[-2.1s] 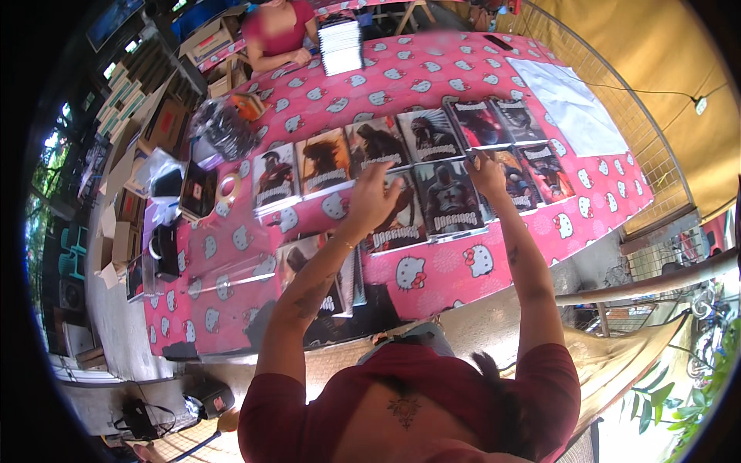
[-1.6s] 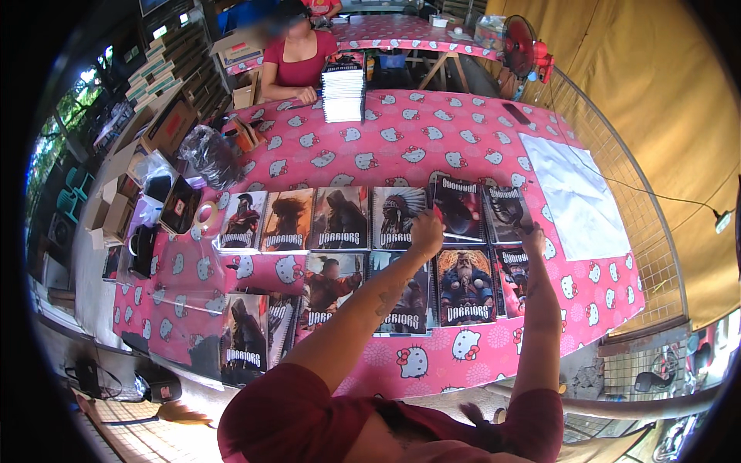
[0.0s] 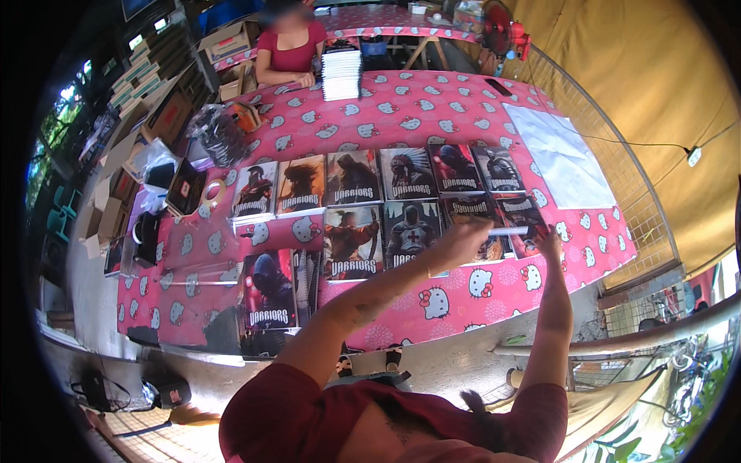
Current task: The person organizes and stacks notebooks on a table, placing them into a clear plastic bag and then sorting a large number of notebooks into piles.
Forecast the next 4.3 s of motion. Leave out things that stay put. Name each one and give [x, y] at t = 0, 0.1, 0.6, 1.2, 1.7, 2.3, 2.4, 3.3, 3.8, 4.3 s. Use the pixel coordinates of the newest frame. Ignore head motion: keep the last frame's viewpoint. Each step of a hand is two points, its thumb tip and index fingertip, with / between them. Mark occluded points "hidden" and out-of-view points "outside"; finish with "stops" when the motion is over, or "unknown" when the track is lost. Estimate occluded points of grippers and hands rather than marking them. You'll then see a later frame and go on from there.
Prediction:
bearded viking notebook: [477, 222] [459, 216] [272, 285] [270, 281] hidden hidden hidden hidden hidden hidden
archer notebook: [353, 242] [353, 242] [353, 242] [338, 241] [228, 290] [163, 289] [163, 289] hidden hidden hidden
spartan helmet notebook: [255, 190] [255, 190] [255, 190] [255, 190] [255, 190] [263, 188] [252, 176] [286, 290] hidden hidden
orange warrior notebook: [301, 184] [301, 184] [301, 184] [301, 184] [301, 184] [295, 237] [289, 274] hidden hidden hidden
hooded warrior notebook: [353, 177] [353, 177] [353, 177] [353, 177] [353, 177] [353, 177] [353, 177] [362, 173] [194, 218] [278, 276]
feather headdress notebook: [408, 172] [408, 172] [408, 172] [408, 172] [408, 172] [408, 172] [408, 172] [407, 153] [281, 256] [305, 220]
left hand: [482, 242]/[490, 228] [421, 200]/[422, 184] [252, 319]/[261, 306] [337, 258]/[341, 246] [258, 325]/[259, 308] [243, 198]/[246, 190] [229, 189]/[231, 180] [345, 181]/[337, 180] [209, 249]/[209, 234] [250, 280]/[239, 264]
right hand: [542, 235]/[556, 226] [546, 219]/[554, 207] [318, 301]/[319, 273] [431, 260]/[433, 235] [323, 238]/[310, 234] [323, 221]/[320, 212] [317, 242]/[309, 235] [418, 178]/[423, 159] [303, 256]/[302, 240] [319, 252]/[339, 223]

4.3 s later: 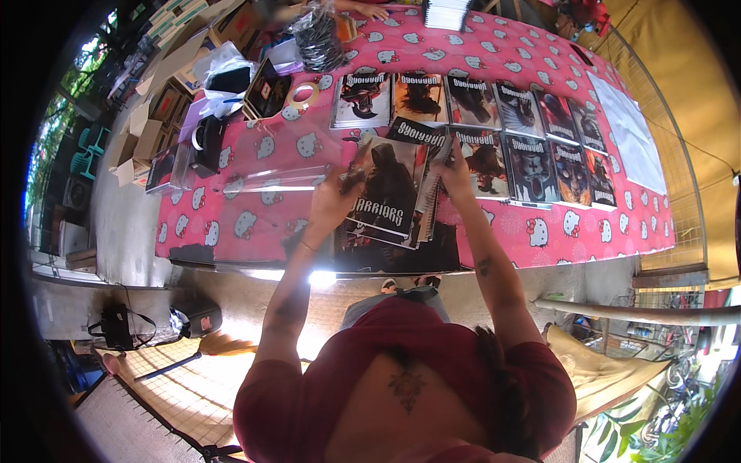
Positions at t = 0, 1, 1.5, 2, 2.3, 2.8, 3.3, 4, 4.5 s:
hooded warrior notebook: [388, 188] [382, 171] [381, 177] [388, 174] [373, 173] [366, 175] hidden hidden hidden
red and blue ninja notebook: [555, 115] [555, 115] [555, 115] [555, 115] [555, 115] [528, 112] [469, 50] [396, 165] [381, 172]
grey armored warrior notebook: [586, 124] [586, 124] [586, 124] [586, 124] [586, 124] [595, 125] [592, 98] hidden hidden
left hand: [359, 189]/[344, 171] [363, 181]/[349, 160] [414, 247]/[412, 238] [368, 159]/[359, 146] [357, 153]/[339, 139] [518, 121]/[504, 102] [442, 76]/[433, 58] [439, 165]/[424, 133] [573, 178]/[590, 170]
right hand: [432, 167]/[451, 142] [418, 151]/[436, 137] [378, 130]/[395, 129] [402, 144]/[409, 139] [468, 121]/[485, 109] [565, 118]/[573, 111] [577, 122]/[582, 112] [525, 160]/[527, 147] [584, 175]/[590, 170]

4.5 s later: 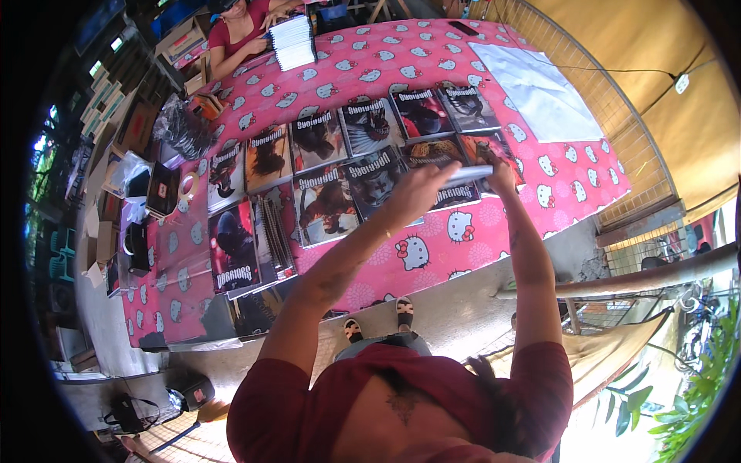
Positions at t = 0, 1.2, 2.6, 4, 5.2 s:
bearded viking notebook: [442, 170] [153, 204] hidden hidden hidden
fiery red warrior notebook: [491, 157] [404, 126] hidden hidden hidden
archer notebook: [325, 205] [325, 205] [200, 260] hidden hidden
crusader knight notebook: [376, 182] [376, 182] [238, 220] hidden hidden
hooded warrior notebook: [318, 139] [318, 139] [318, 139] [318, 139] [213, 266]
feather headdress notebook: [372, 125] [372, 125] [372, 125] [372, 123] [263, 220]
left hand: [430, 182]/[449, 164] [141, 232]/[133, 213] [156, 219]/[163, 222] [228, 171]/[229, 159] [206, 203]/[198, 174]
right hand: [476, 161]/[485, 152] [420, 152]/[421, 129] [271, 218]/[271, 175] [383, 132]/[395, 123] [260, 237]/[266, 209]

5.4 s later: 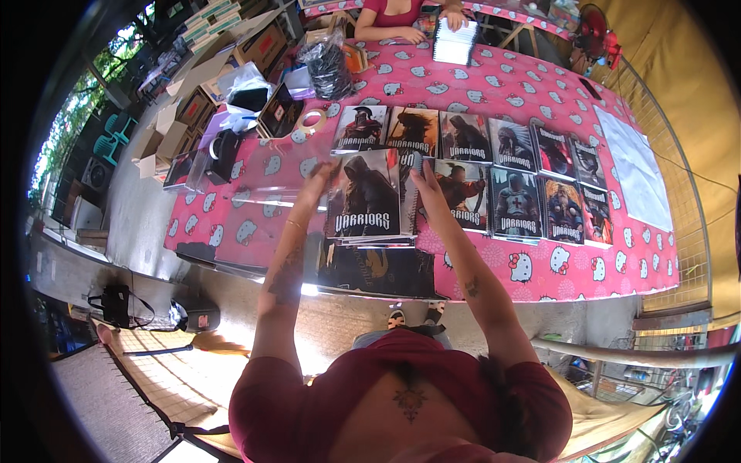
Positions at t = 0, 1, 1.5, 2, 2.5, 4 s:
red and blue ninja notebook: [553, 152] [542, 151] [516, 157] [415, 35] [374, 195] [374, 195]
grey armored warrior notebook: [588, 163] [588, 163] [593, 130] [484, 146] hidden hidden
left hand: [351, 161]/[341, 155] [532, 160]/[537, 141] [512, 158]/[522, 132] [388, 31]/outside [312, 198]/[301, 183] [345, 276]/[338, 264]
right hand: [409, 174]/[423, 161] [543, 159]/[547, 151] [604, 150]/[608, 145] [519, 177]/[526, 161] [474, 262]/[465, 262] [460, 319]/[461, 318]

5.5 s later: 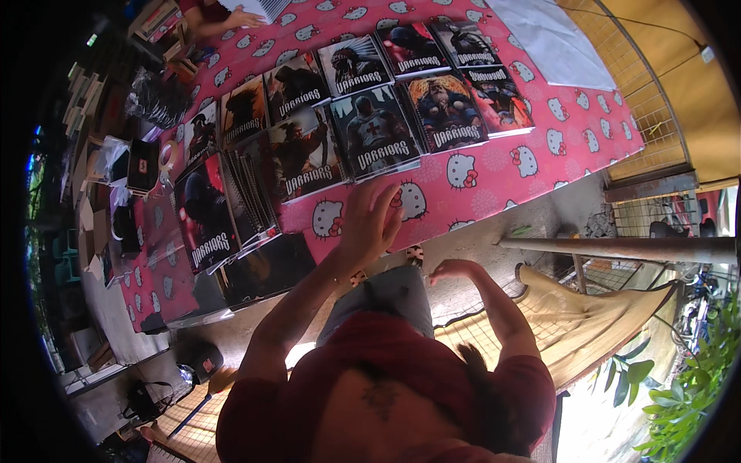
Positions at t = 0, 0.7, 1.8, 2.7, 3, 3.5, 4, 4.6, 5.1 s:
bearded viking notebook: [446, 111] [358, 145] [184, 221] hidden hidden hidden hidden hidden hidden
fiery red warrior notebook: [498, 100] [506, 62] hidden hidden hidden hidden hidden hidden hidden
archer notebook: [306, 153] hidden [282, 163] [220, 203] [220, 203] hidden hidden hidden hidden
crusader knight notebook: [376, 132] hidden [338, 76] hidden hidden hidden hidden hidden hidden
spartan helmet notebook: [200, 131] [200, 131] [200, 131] [207, 139] [176, 132] [186, 203] [192, 207] [192, 207] hidden
orange warrior notebook: [243, 111] [243, 111] [243, 111] [236, 110] [189, 76] hidden hidden hidden hidden
hooded warrior notebook: [295, 88] [295, 88] [295, 88] [295, 88] [295, 88] [295, 88] [290, 86] [89, 165] [192, 208]
feather headdress notebook: [353, 65] [353, 65] [353, 65] [353, 65] [353, 65] [353, 65] [348, 65] [201, 71] hidden
left hand: [400, 214]/[396, 186] [281, 193]/[276, 164] [237, 203]/[237, 194] [211, 164]/[213, 150] [173, 142]/[171, 133] [197, 249]/[182, 222] [294, 101]/[272, 103] [91, 210]/[72, 199] [166, 203]/[170, 190]
right hand: [431, 277]/[429, 279] [511, 72]/[521, 43] [368, 84]/[368, 62] [255, 104]/[245, 94] [222, 93]/[219, 88] [302, 84]/[309, 67] [334, 93]/[340, 70] [255, 94]/[244, 79] [211, 157]/[235, 131]

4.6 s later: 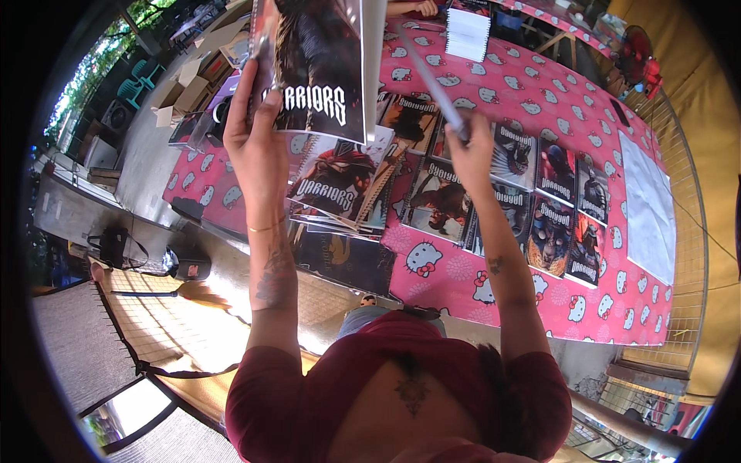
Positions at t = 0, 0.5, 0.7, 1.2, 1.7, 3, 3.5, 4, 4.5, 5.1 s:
hooded warrior notebook: [315, 64] [335, 168] [342, 155] [346, 156] [341, 155] [344, 145] hidden hidden hidden hidden
red and blue ninja notebook: [557, 171] [557, 171] [557, 171] [557, 171] [557, 171] [530, 129] [241, 88] [331, 157] [331, 157] hidden
grey armored warrior notebook: [592, 185] [592, 185] [592, 185] [592, 185] [592, 185] [600, 152] [339, 142] hidden hidden hidden
bearded viking notebook: [550, 235] [550, 235] [550, 235] [550, 235] [550, 235] [550, 235] [550, 235] [550, 235] [568, 217] [308, 116]
fiery red warrior notebook: [586, 249] [586, 249] [586, 249] [586, 249] [586, 249] [586, 249] [586, 249] [586, 249] [583, 247] [361, 148]
left hand: [277, 97]/[258, 65] [311, 143]/[315, 133] [318, 131]/[330, 133] [292, 144]/[326, 152] [306, 161]/[314, 140] [499, 142]/[499, 132] [252, 116]/[258, 103] [515, 273]/[531, 245] [560, 215]/[572, 204] [317, 68]/[321, 62]
right hand: [452, 133]/[455, 116] [386, 148]/[407, 139] [385, 134]/[398, 131] [404, 178]/[389, 175] [392, 157]/[372, 157] [600, 180]/[606, 169] [381, 146]/[352, 133] [557, 228]/[573, 219] [567, 250]/[576, 244] [399, 150]/[372, 134]

